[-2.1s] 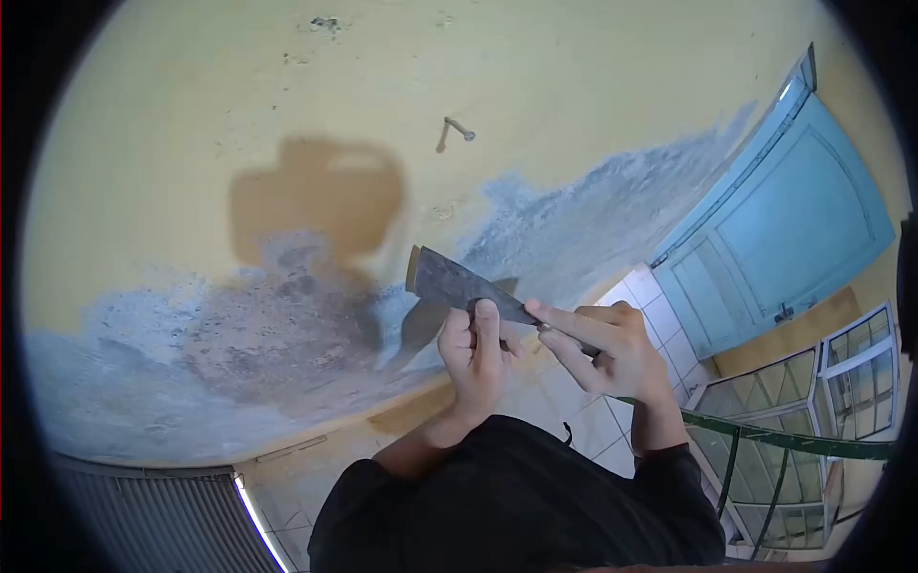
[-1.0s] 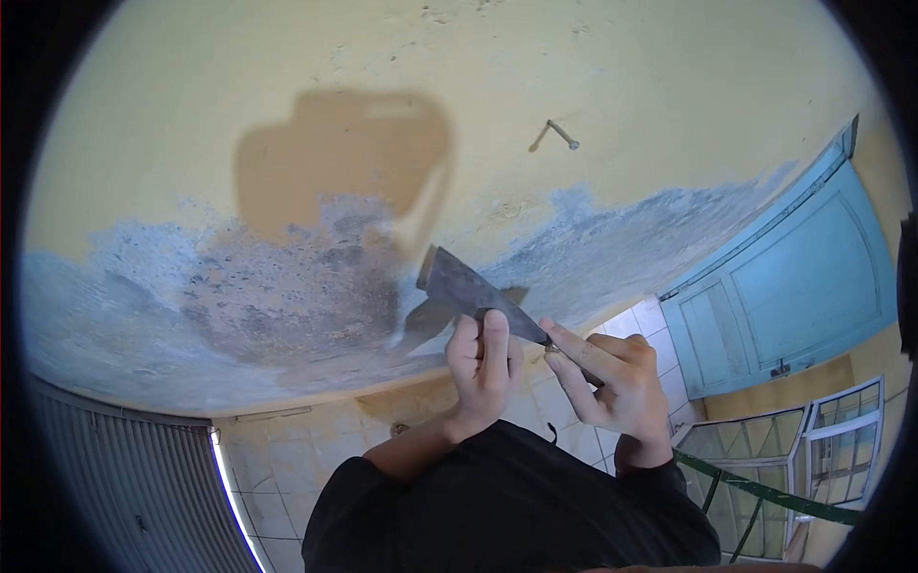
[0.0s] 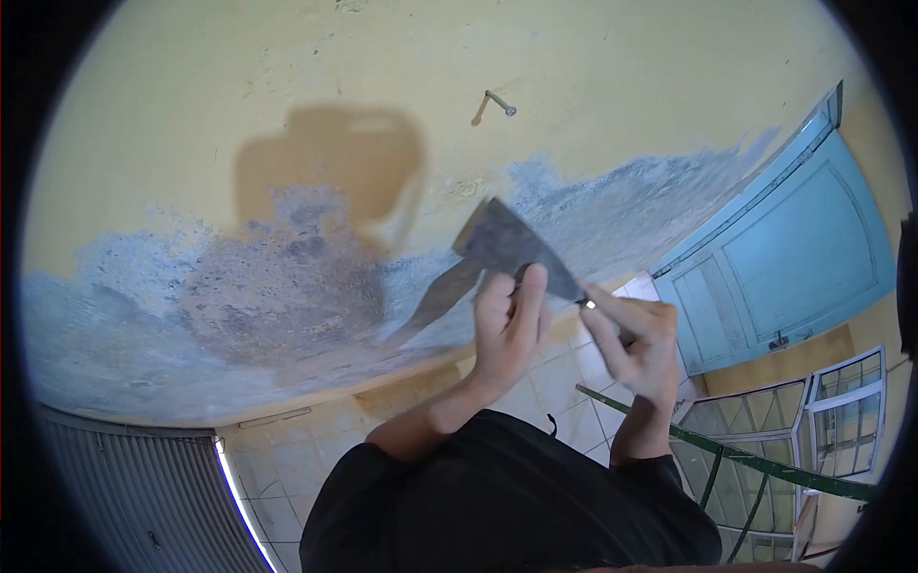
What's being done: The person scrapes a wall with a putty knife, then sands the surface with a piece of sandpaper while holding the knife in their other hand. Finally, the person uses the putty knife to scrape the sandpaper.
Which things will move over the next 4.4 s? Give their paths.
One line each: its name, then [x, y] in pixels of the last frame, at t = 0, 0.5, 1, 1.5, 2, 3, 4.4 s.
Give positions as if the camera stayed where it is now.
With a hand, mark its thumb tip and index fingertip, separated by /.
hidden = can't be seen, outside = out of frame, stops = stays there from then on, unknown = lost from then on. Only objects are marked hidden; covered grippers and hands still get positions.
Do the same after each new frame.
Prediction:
metal putty knife: [525, 258] [528, 243] [531, 247] [493, 246] [487, 251] [461, 255] [470, 251]
left hand: [534, 273]/[534, 306] [534, 260]/[542, 288] [530, 257]/[546, 277] [508, 258]/[525, 277] [498, 264]/[514, 289] [467, 267]/[492, 294] [452, 270]/[484, 288]
right hand: [584, 318]/[579, 282] [591, 290]/[584, 256] [595, 295]/[589, 266] [561, 288]/[553, 256] [557, 305]/[546, 268] [542, 313]/[530, 267] [542, 311]/[525, 266]

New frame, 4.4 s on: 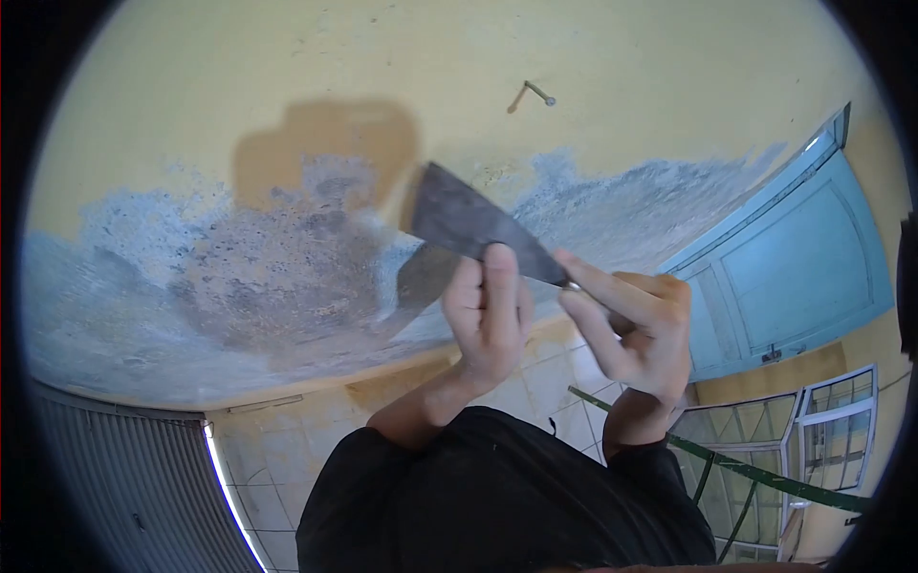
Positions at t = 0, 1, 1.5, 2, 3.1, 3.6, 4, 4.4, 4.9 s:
metal putty knife: [495, 235] [392, 250] [585, 304] [597, 314] [444, 355] [461, 422] [419, 442] [391, 476] [370, 478]
small dark sandpaper piece: hidden hidden hidden hidden hidden hidden hidden [442, 544] [473, 537]
left hand: [477, 252]/[506, 273] [380, 258]/[424, 269] [474, 225]/[446, 188] [489, 287]/[484, 274] [454, 386]/[453, 396] [447, 434]/[439, 428] [406, 453]/[395, 444] [379, 488]/[369, 480] [361, 487]/[350, 481]
right hand: [560, 298]/[548, 253] [481, 305]/[457, 259] [607, 348]/[589, 347] [626, 351]/[606, 350] [522, 417]/[510, 425] [371, 564]/[365, 560] [412, 543]/[408, 540] [432, 549]/[430, 547] [484, 542]/[483, 544]

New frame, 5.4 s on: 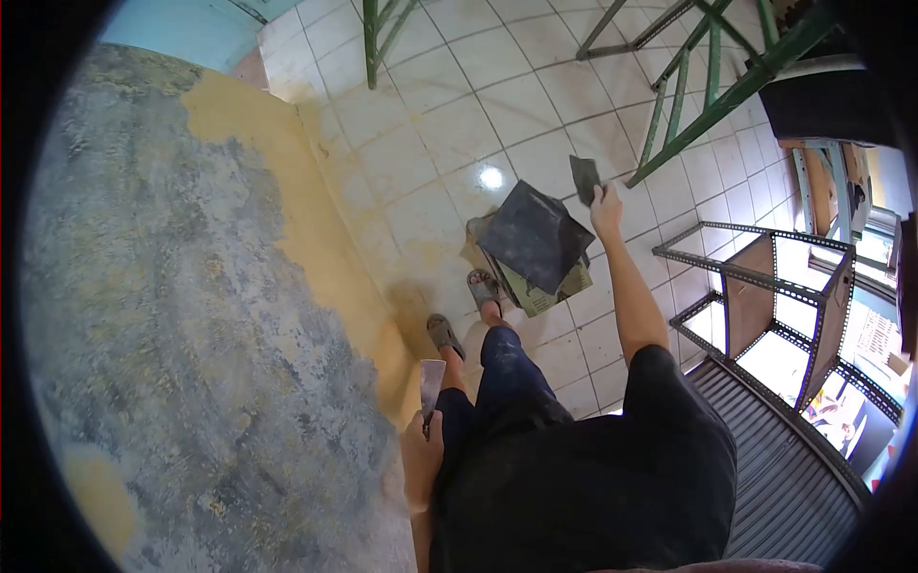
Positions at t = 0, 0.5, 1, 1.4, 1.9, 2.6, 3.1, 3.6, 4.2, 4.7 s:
metal putty knife: [430, 395] [371, 411] [266, 515] [253, 530] [183, 485] [205, 537] outside outside stops
small dark sandpaper piece: [585, 179] [447, 299] [306, 518] [294, 527] [203, 483] [91, 426] [98, 439] [92, 445] [113, 467] [108, 474]
left hand: [438, 414]/[432, 424] [389, 429]/[389, 437] [295, 521]/[304, 520] [278, 536]/[292, 538] [194, 492]/[216, 496] [214, 539]/[219, 539] outside outside outside outside
right hand: [591, 188]/[597, 188] [462, 303]/[446, 284] [314, 519]/[300, 527] [263, 487]/[259, 497] [188, 482]/[184, 463] [96, 432]/[74, 414] [109, 449]/[83, 440] [105, 451]/[79, 448] [126, 475]/[100, 468] [110, 476]/[87, 462]

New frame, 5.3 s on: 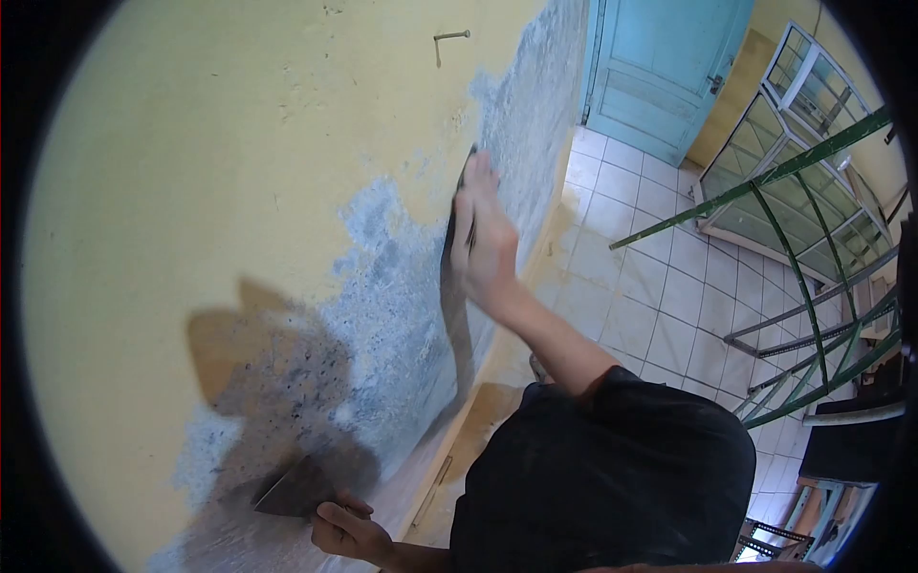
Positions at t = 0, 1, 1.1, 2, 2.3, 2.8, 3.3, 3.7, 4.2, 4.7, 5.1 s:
small dark sandpaper piece: hidden [448, 252] [473, 192] [460, 218] [485, 157] [453, 243] [462, 222] [463, 210] [493, 150] [468, 204] [463, 219]

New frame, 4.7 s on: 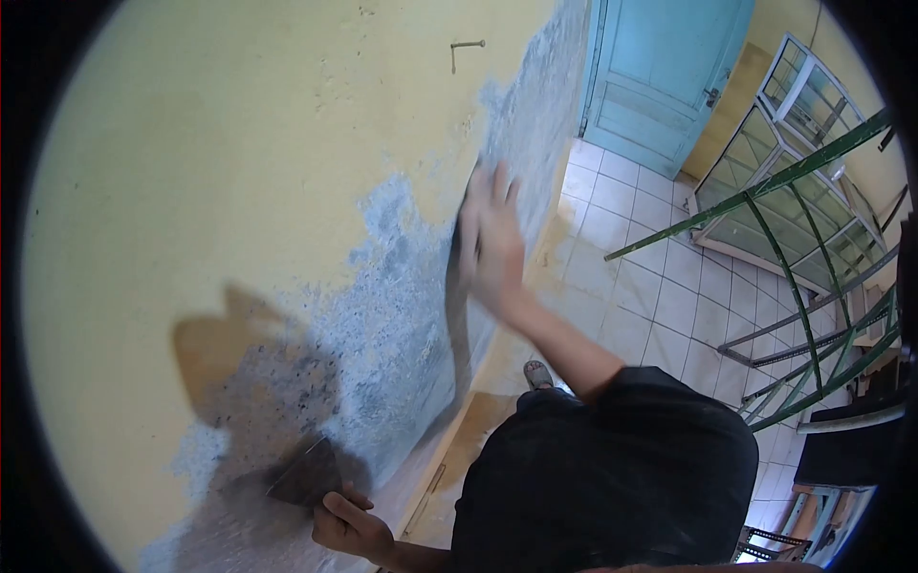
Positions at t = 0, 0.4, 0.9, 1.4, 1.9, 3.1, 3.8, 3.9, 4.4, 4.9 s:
small dark sandpaper piece: [473, 208] [468, 222] [468, 235] [488, 173] [488, 179] [488, 171] [497, 150] [485, 173] [472, 225] [469, 220]
right hand: [470, 211]/[477, 174] [459, 228]/[470, 190] [461, 243]/[471, 204] [480, 175]/[496, 141] [473, 186]/[488, 152] [478, 181]/[493, 146] [489, 160]/[501, 125] [477, 185]/[489, 148] [458, 244]/[467, 206] [459, 233]/[469, 194]

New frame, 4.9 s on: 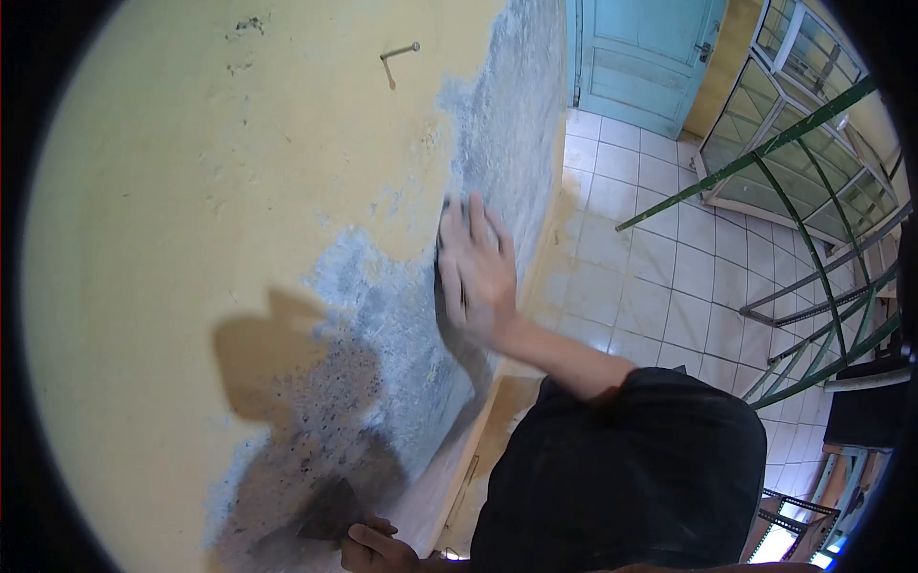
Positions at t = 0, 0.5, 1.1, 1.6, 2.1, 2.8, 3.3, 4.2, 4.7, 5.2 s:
small dark sandpaper piece: [453, 241] [471, 164] [449, 238] [446, 280] [462, 200] [453, 259] [460, 200] [474, 152] [452, 251] [449, 286]
right hand: [444, 256]/[448, 212] [464, 175]/[472, 135] [445, 255]/[449, 211] [439, 298]/[440, 255] [452, 220]/[454, 175] [446, 279]/[446, 238] [452, 216]/[459, 172] [459, 171]/[470, 127] [442, 272]/[446, 226] [432, 320]/[432, 277]

